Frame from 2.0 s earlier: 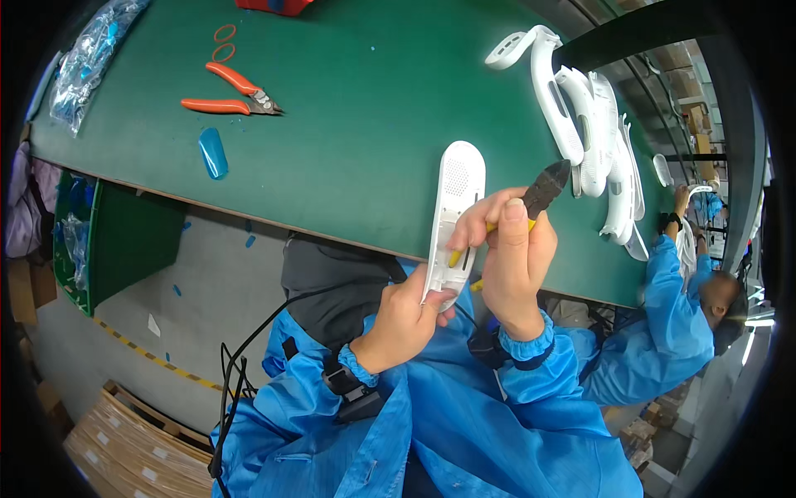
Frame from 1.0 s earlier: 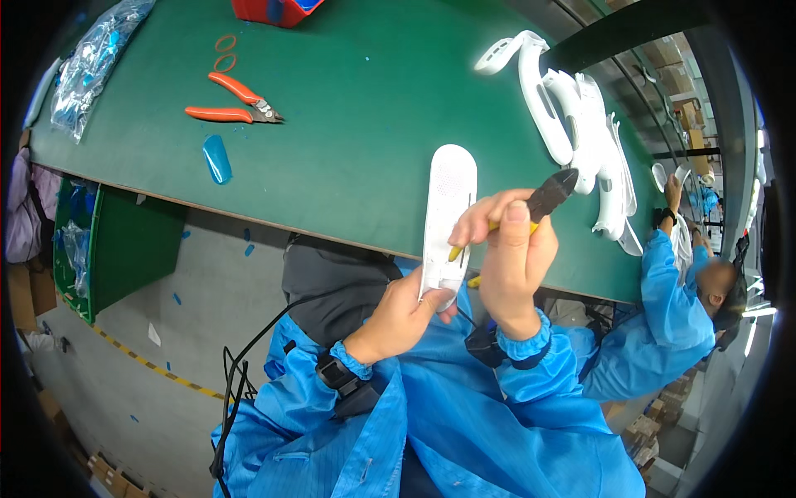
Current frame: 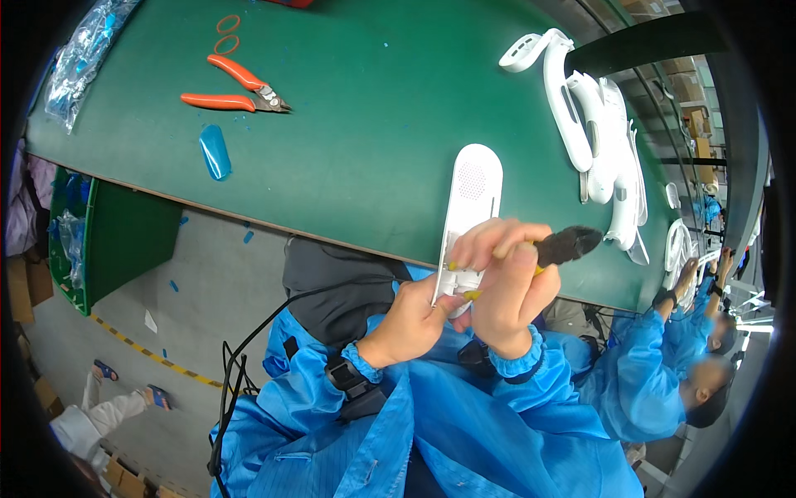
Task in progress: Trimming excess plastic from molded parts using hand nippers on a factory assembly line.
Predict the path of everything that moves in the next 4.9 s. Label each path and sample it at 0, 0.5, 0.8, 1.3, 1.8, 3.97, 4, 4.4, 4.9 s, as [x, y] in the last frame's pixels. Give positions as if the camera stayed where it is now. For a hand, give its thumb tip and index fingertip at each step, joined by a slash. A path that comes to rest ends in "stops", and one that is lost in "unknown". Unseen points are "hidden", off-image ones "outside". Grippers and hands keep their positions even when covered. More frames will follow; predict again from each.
yellow-handled nippers: [551, 251] [613, 230] [539, 231] [545, 239] [554, 118] [558, 169] [571, 170] [573, 224] [557, 224]
white curved plastic shell: [470, 224] [469, 226] [504, 213] [523, 202] [491, 97] [589, 25] stops
white curved plastic shell: [524, 51] [524, 51] [524, 51] [524, 51] [524, 51] [454, 276] [452, 278] [458, 273] [458, 273]
left hand: [458, 295]/[468, 289] [465, 298]/[467, 272] [480, 314]/[477, 231] [476, 307]/[480, 231] [482, 249]/[451, 144] [439, 255]/[493, 291] [435, 255]/[491, 292] [443, 255]/[493, 286] [444, 255]/[495, 281]
right hand: [519, 244]/[499, 242] [579, 229]/[561, 228] [495, 260]/[505, 216] [531, 236]/[513, 184] [498, 151]/[507, 121] [526, 187]/[532, 177] [538, 179]/[540, 174] [559, 220]/[531, 224] [536, 221]/[516, 222]

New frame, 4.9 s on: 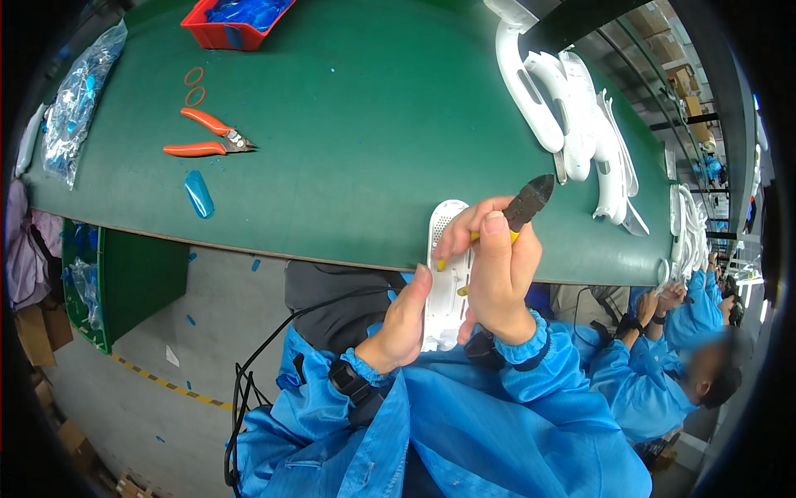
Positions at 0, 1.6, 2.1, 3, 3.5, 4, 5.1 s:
yellow-handled nippers: [517, 214] [536, 237] [540, 239] [557, 219] [546, 229] [531, 239] [521, 217]
white curved plastic shell: [445, 276] [453, 277] [453, 278] [452, 273] [453, 275] [452, 277] [443, 228]
left hand: [417, 261]/[476, 279] [418, 263]/[473, 280] [419, 263]/[472, 285] [420, 263]/[475, 284] [421, 267]/[476, 284] [422, 269]/[475, 286] [436, 288]/[435, 279]
right hand: [493, 214]/[476, 219] [513, 236]/[489, 239] [516, 236]/[492, 238] [537, 215]/[515, 218] [525, 226]/[502, 228] [502, 234]/[485, 234] [494, 220]/[474, 221]

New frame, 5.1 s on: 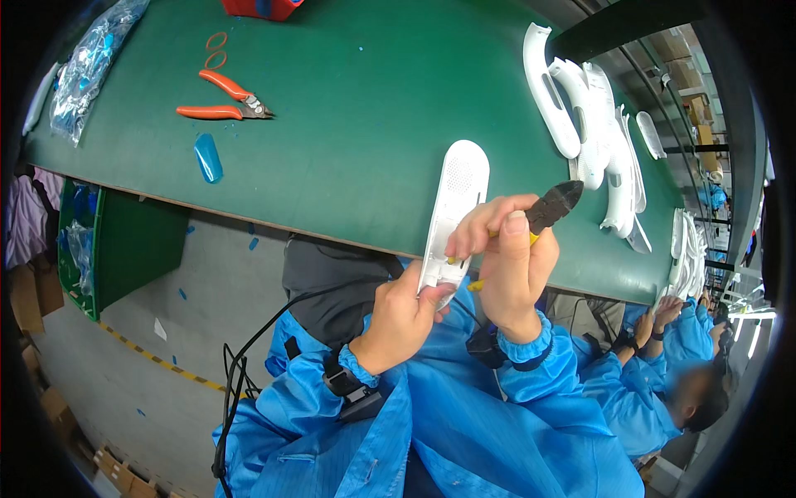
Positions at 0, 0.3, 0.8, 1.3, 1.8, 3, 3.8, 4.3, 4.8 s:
yellow-handled nippers: [541, 214] [539, 225] [548, 218] [518, 258] [550, 231] [565, 235] [537, 227] [517, 237] [526, 145]
white curved plastic shell: [453, 222] [455, 220] [457, 219] [456, 218] [456, 224] [457, 226] [461, 220] [464, 216] [446, 109]
left hand: [443, 280]/[442, 271] [442, 280]/[441, 269] [445, 280]/[442, 272] [444, 281]/[442, 267] [440, 284]/[444, 267] [445, 284]/[455, 276] [446, 284]/[456, 270] [446, 282]/[450, 271] [468, 234]/[453, 173]
right hand: [515, 214]/[493, 213] [511, 224]/[491, 224] [523, 218]/[499, 221] [477, 252]/[468, 247] [528, 229]/[504, 230] [535, 231]/[507, 232] [504, 220]/[484, 225] [486, 232]/[464, 238] [482, 183]/[494, 150]

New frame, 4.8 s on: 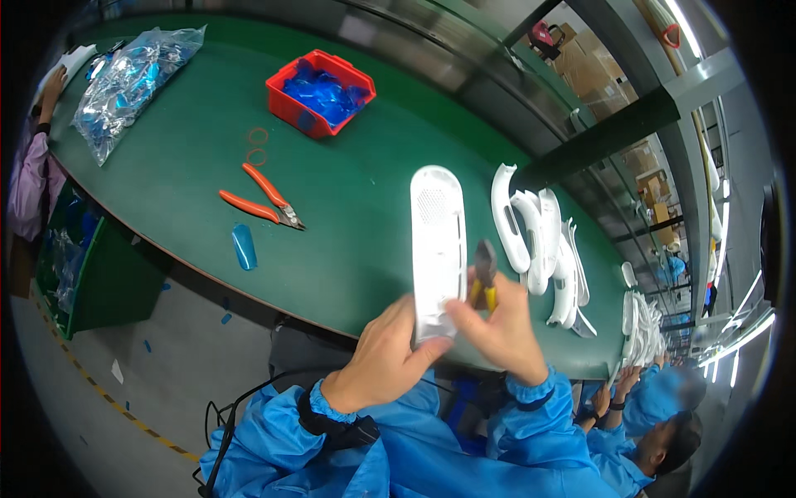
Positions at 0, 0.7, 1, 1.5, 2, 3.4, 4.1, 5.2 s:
yellow-handled nippers: [485, 274] [478, 108] [527, 187] [510, 248] [485, 300] [489, 279] [494, 318] [502, 334]
white curved plastic shell: [438, 255] [433, 94] [553, 243] stops
white curved plastic shell: [506, 220] [506, 220] [506, 220] [495, 217] [427, 267] [417, 353] [423, 357] [428, 359]
left hand: [443, 334]/[434, 292] [388, 281]/[390, 267] [386, 281]/[387, 268] [383, 283]/[385, 270] [416, 320]/[437, 287] [398, 350]/[443, 369] [401, 355]/[440, 380] [402, 358]/[440, 382]
right hand: [454, 301]/[463, 277] [470, 122]/[479, 117] [517, 200]/[528, 196] [502, 270]/[517, 255] [467, 314]/[478, 281] [475, 281]/[470, 282] [480, 318]/[459, 326] [485, 332]/[465, 336]

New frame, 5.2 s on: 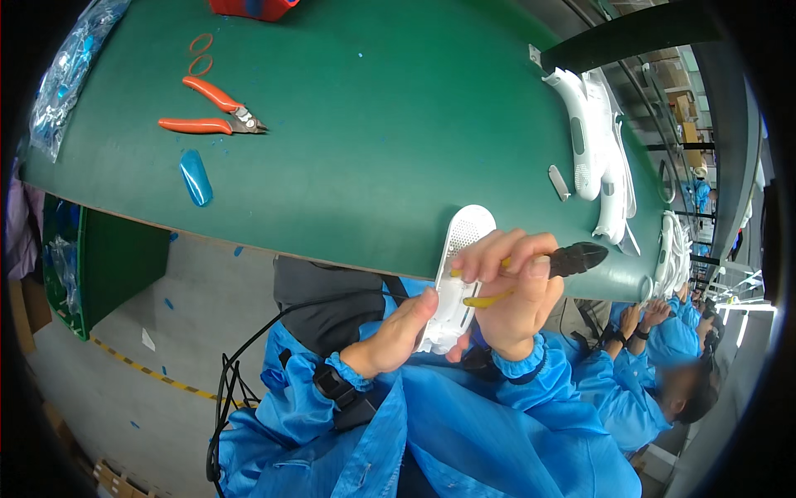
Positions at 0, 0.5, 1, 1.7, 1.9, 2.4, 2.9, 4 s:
yellow-handled nippers: [560, 263] [556, 266] [560, 263] [580, 252] [569, 254] [558, 261] [558, 229] [564, 220]
left hand: [423, 285]/[471, 311] [424, 281]/[469, 317] [423, 284]/[472, 309] [425, 282]/[469, 304] [425, 282]/[470, 304] [429, 285]/[470, 311] [429, 284]/[470, 309] [440, 336]/[443, 309]
right hand: [537, 259]/[507, 260] [535, 263]/[508, 260] [537, 260]/[511, 259] [560, 243]/[534, 248] [551, 248]/[527, 250] [538, 249]/[514, 251] [533, 221]/[513, 223] [550, 214]/[524, 219]

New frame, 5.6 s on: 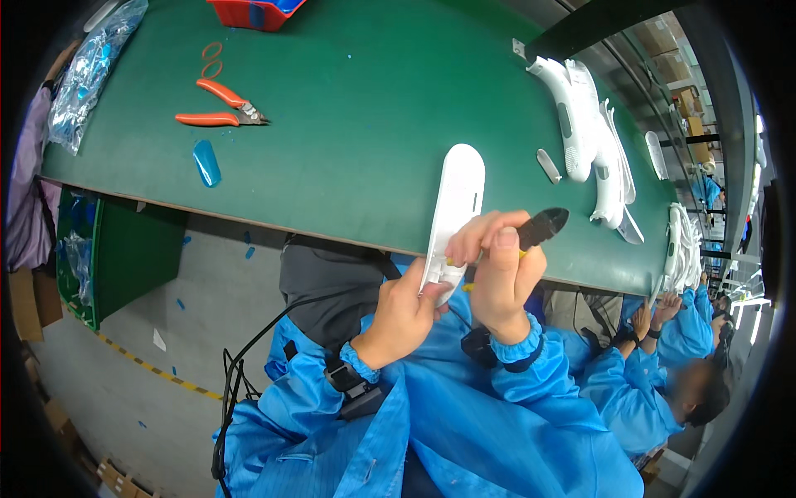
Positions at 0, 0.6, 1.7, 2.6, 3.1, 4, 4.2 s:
yellow-handled nippers: [529, 234] [528, 213] [519, 215] outside outside outside [561, 58]
white curved plastic shell: [454, 222] [454, 222] [460, 170] outside hidden hidden outside
white curved plastic shell: hidden hidden outside outside outside outside [505, 130]
left hand: [439, 282]/[443, 267] [443, 284]/[455, 282] [455, 262]/[459, 226] [389, 176]/[389, 158] [389, 180]/[390, 164] [373, 172]/[366, 142] [373, 174]/[376, 134]
right hand: [505, 235]/[485, 241] [504, 209]/[482, 218] [473, 240]/[475, 206] outside outside outside [556, 61]/[531, 73]

